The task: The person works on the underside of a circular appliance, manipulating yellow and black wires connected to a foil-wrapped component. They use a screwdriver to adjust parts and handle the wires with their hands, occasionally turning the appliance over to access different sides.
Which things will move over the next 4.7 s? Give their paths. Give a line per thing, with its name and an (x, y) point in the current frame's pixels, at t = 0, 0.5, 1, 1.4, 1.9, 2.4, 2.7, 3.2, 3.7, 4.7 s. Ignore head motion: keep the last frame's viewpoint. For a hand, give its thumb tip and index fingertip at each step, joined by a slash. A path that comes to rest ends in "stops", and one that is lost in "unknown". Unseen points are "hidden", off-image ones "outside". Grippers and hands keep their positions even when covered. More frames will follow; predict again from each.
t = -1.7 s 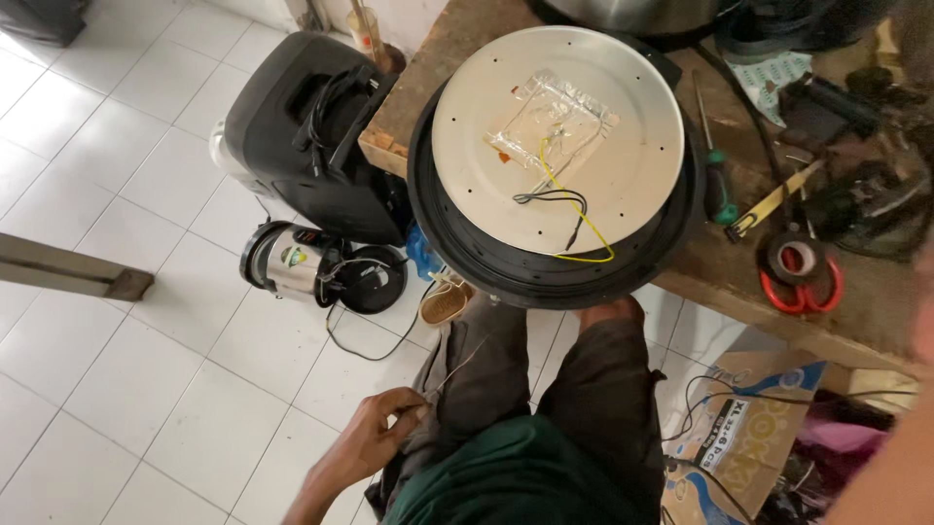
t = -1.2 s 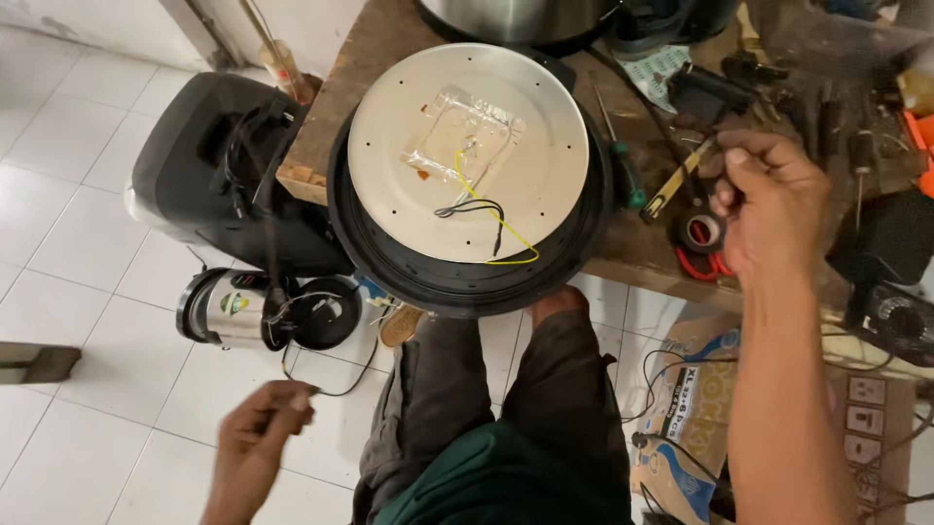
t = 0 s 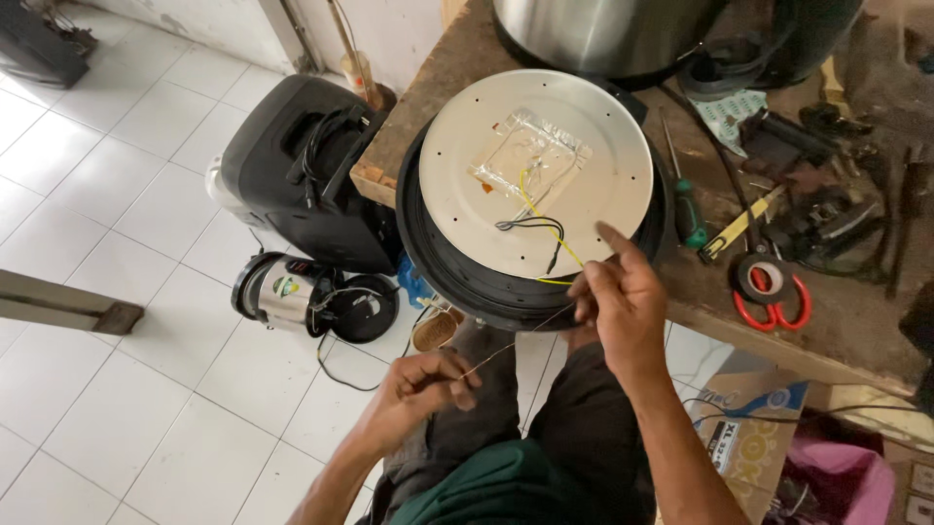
round black appliance lid with steel shell: (531, 201) (531, 201) (531, 201) (531, 201) (531, 201) (531, 201) (531, 201) (531, 201) (529, 203) (525, 179)
round aluminium plate with foil patch: (536, 174) (536, 174) (536, 174) (536, 174) (536, 174) (536, 174) (536, 174) (536, 174) (536, 174) (544, 126)
thin copper wire: (514, 343) (492, 312) (514, 325) (519, 335) (502, 400) (525, 382) (508, 396) (506, 390) (447, 345) (468, 293)
yellow wire: (556, 238) (556, 238) (556, 238) (556, 238) (556, 238) (556, 238) (556, 238) (556, 238) (556, 238) (606, 108)
pair of black wires with white sleeves: (543, 222) (543, 222) (543, 222) (543, 222) (543, 222) (543, 222) (543, 222) (543, 222) (543, 222) (553, 74)
left hand: (466, 397)/(466, 407) (439, 330)/(444, 321) (457, 362)/(464, 360) (468, 395)/(473, 400) (487, 422)/(484, 436) (484, 418)/(484, 434) (486, 441)/(482, 425) (522, 408)/(514, 365) (442, 376)/(447, 377) (453, 333)/(460, 336)
right hand: (591, 275)/(590, 239) (597, 299)/(573, 272) (585, 309)/(570, 289) (569, 347)/(557, 309) (590, 342)/(550, 319) (590, 344)/(570, 334) (552, 359)/(540, 360) (513, 370)/(503, 369) (547, 343)/(550, 314) (570, 266)/(616, 214)

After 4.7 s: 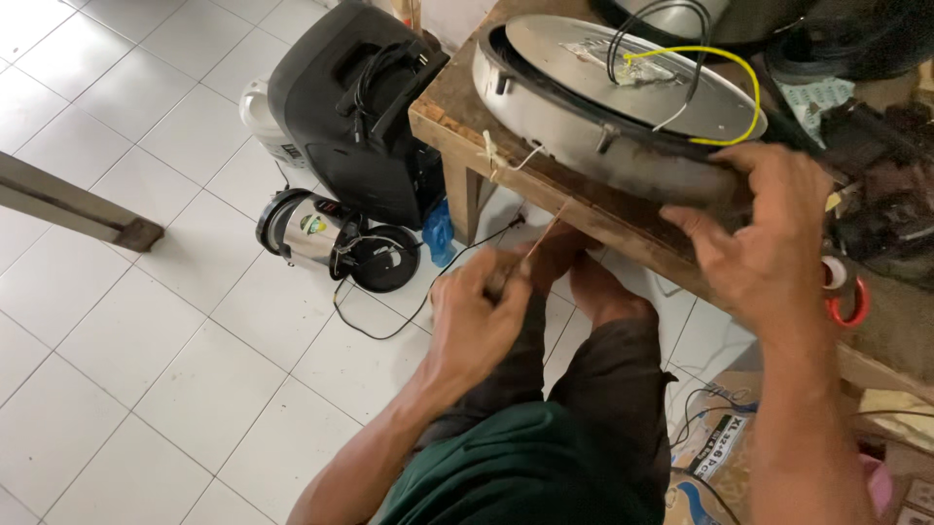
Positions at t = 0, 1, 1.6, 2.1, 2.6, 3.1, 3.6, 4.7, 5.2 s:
round black appliance lid with steel shell: (620, 124) (626, 121) (613, 160) (611, 157) (618, 155) (621, 154) (618, 157) (612, 166) (611, 162)
round aluminium plate with foil patch: (635, 76) (634, 75) (607, 109) (608, 114) (615, 114) (619, 111) (617, 113) (618, 110) (622, 106)
thin copper wire: (543, 236) (509, 211) (494, 258) hidden hidden hidden hidden hidden hidden
yellow wire: (727, 55) (711, 69) (627, 156) (612, 172) (622, 155) (632, 139) (636, 138) (643, 111) (643, 111)
pair of black wires with white sleeves: (671, 12) (671, 11) (613, 127) (602, 163) (606, 165) (610, 159) (609, 161) (615, 165) (615, 165)
left hand: (523, 275)/(526, 280) (498, 239)/(503, 251) (490, 261)/(494, 266) (485, 283)/(491, 286) (487, 285)/(488, 280) (482, 284)/(483, 284) (487, 286)/(476, 274) (487, 290)/(489, 296) (494, 288)/(494, 296)
right hand: (661, 220)/(719, 172) (669, 230)/(723, 182) (601, 304)/(625, 294) (593, 316)/(608, 294) (587, 290)/(593, 276) (588, 276)/(588, 266) (563, 269)/(571, 245) (580, 248)/(573, 238) (589, 251)/(584, 240)

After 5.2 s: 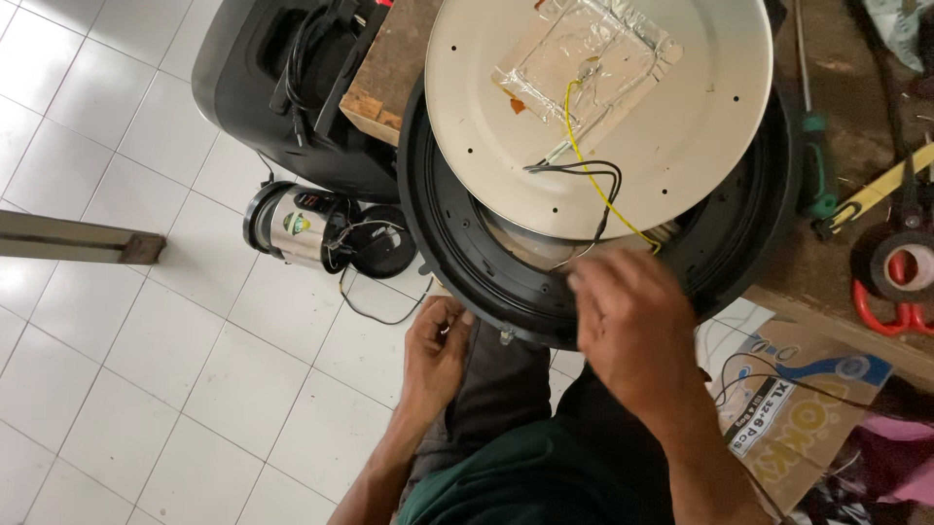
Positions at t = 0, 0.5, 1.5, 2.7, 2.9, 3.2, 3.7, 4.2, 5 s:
pair of black wires with white sleeves: (595, 168) (595, 168) (602, 185) (607, 184) (604, 180) (604, 176) (597, 176) (587, 180) (606, 217)
left hand: (468, 317)/(470, 326) (475, 314)/(472, 316) (470, 315)/(471, 314) (472, 314)/(473, 312) (474, 317)/(475, 315) (469, 320)/(471, 318) (457, 331)/(462, 325) (544, 265)/(544, 228) (558, 252)/(563, 242)
right hand: (568, 285)/(563, 267) (502, 283)/(507, 250) (548, 268)/(534, 256) (562, 274)/(554, 266) (566, 269)/(555, 255) (568, 229)/(559, 208) (545, 233)/(544, 205) (544, 233)/(547, 200) (636, 232)/(641, 210)

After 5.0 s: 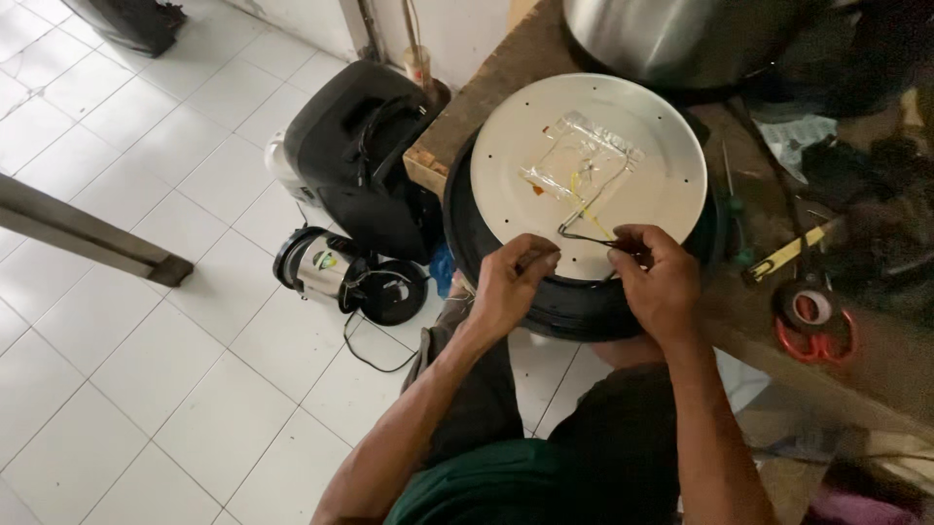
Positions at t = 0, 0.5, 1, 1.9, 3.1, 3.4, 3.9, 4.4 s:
yellow wire: (587, 213) (587, 213) (589, 227) (597, 239) (595, 218) (662, 136) (643, 235) (646, 243)
pair of black wires with white sleeves: (591, 239) (594, 247) (596, 242) (573, 268) (584, 271) (582, 277) (579, 268) (583, 264)
left hand: (556, 265)/(560, 258) (545, 274)/(550, 272) (546, 257)/(553, 257) (549, 280)/(556, 277) (566, 275)/(572, 274) (558, 285)/(565, 286) (556, 279)/(562, 275) (557, 269)/(559, 273)
right hand: (613, 258)/(616, 243) (643, 261)/(641, 235) (618, 289)/(615, 277) (608, 254)/(597, 238) (599, 203)/(599, 176) (651, 184)/(674, 133) (638, 304)/(666, 253) (609, 350)/(605, 343)

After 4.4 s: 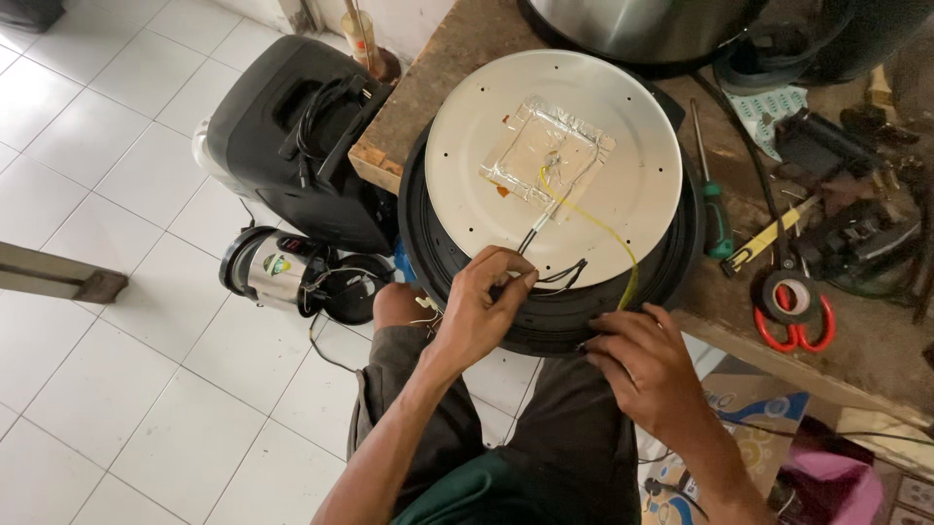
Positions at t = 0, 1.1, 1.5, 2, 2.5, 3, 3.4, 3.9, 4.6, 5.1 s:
yellow wire: (625, 245) (638, 251) (646, 249) (625, 224) (605, 218) (598, 224) (599, 226) (607, 218) (604, 224) (614, 224)
pair of black wires with white sleeves: (559, 276) (554, 292) (553, 291) (553, 291) (525, 245) stops
left hand: (531, 283)/(534, 287) (531, 285)/(531, 290) (530, 284)/(530, 289) (528, 284)/(531, 281) (526, 280)/(532, 280) (526, 279)/(533, 279) (529, 281)/(533, 280) (527, 280)/(534, 276) (528, 280)/(532, 277) (533, 286)/(540, 268)
right hand: (590, 363)/(586, 354) (655, 336)/(639, 302) (676, 328)/(656, 322) (597, 272)/(581, 246) (547, 280)/(538, 268) (548, 279)/(536, 275) (547, 279)/(537, 278) (542, 284)/(537, 283) (541, 284)/(533, 272) (554, 276)/(538, 274)

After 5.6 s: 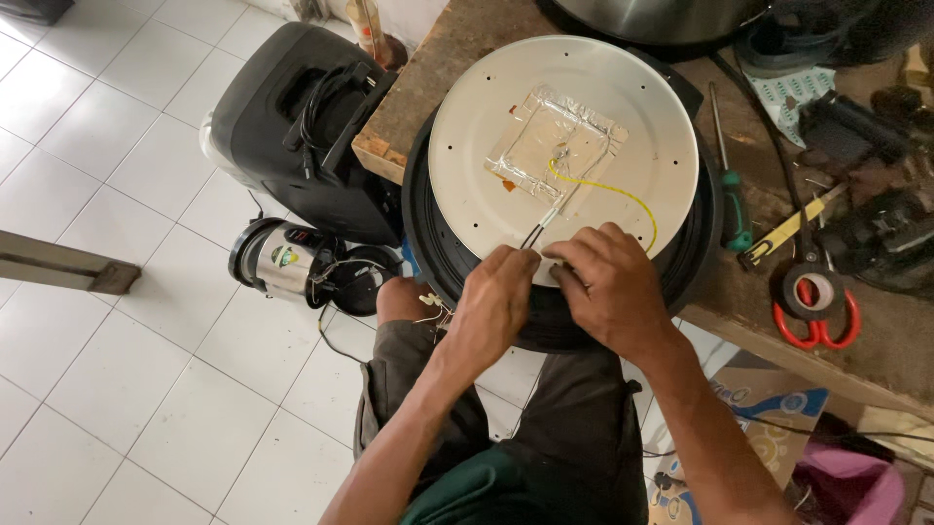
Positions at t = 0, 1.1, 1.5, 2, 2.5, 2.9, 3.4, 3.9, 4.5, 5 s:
yellow wire: (636, 200) (611, 214) (600, 211) (577, 213) (617, 214) (614, 209) (595, 223) (583, 200) (579, 191) (571, 196)
left hand: (532, 276)/(540, 269) (532, 280)/(541, 281) (536, 285)/(543, 288) (546, 289)/(546, 282) (484, 297)/(476, 268) (472, 339)/(460, 317) (459, 333)/(468, 332) (426, 329)/(443, 324) (384, 333)/(396, 341) (455, 361)/(426, 344)
right hand: (554, 274)/(548, 264) (548, 276)/(550, 267) (556, 271)/(561, 280) (555, 288)/(553, 287) (557, 277)/(554, 280) (543, 279)/(542, 278) (541, 294)/(550, 301) (538, 282)/(548, 283) (539, 281)/(535, 281) (506, 297)/(520, 286)

